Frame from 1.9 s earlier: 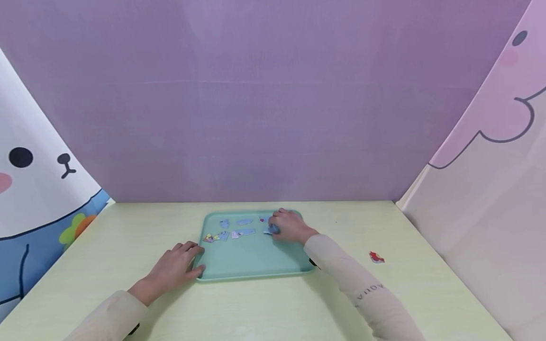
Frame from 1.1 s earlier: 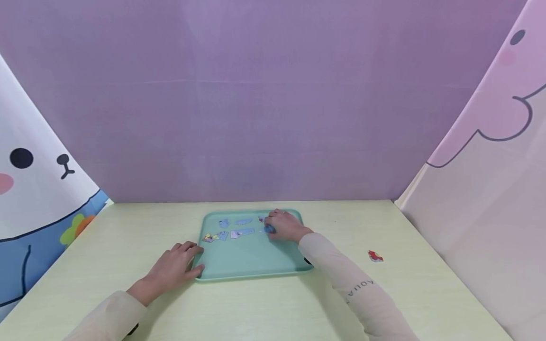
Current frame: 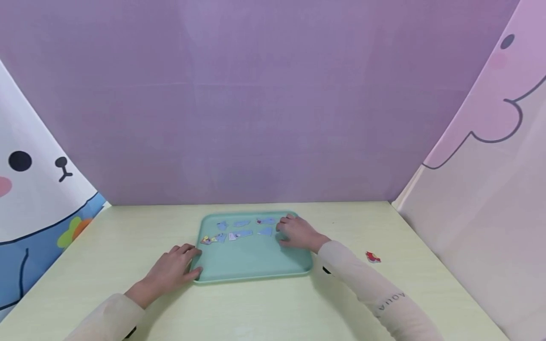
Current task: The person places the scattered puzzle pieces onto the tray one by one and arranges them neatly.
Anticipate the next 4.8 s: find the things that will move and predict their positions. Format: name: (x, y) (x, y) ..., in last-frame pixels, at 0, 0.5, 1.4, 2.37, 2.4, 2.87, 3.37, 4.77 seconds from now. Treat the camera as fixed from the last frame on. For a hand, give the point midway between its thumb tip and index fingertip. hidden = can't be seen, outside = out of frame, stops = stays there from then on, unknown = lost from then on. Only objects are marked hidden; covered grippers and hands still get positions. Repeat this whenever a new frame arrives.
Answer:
red puzzle piece: (373, 257) (373, 257) hidden (372, 257) (372, 257) (372, 256) (371, 256) (356, 248)
right hand: (277, 238) (294, 241) (333, 248) (365, 258) (366, 258) (368, 259) (368, 259) (353, 251)

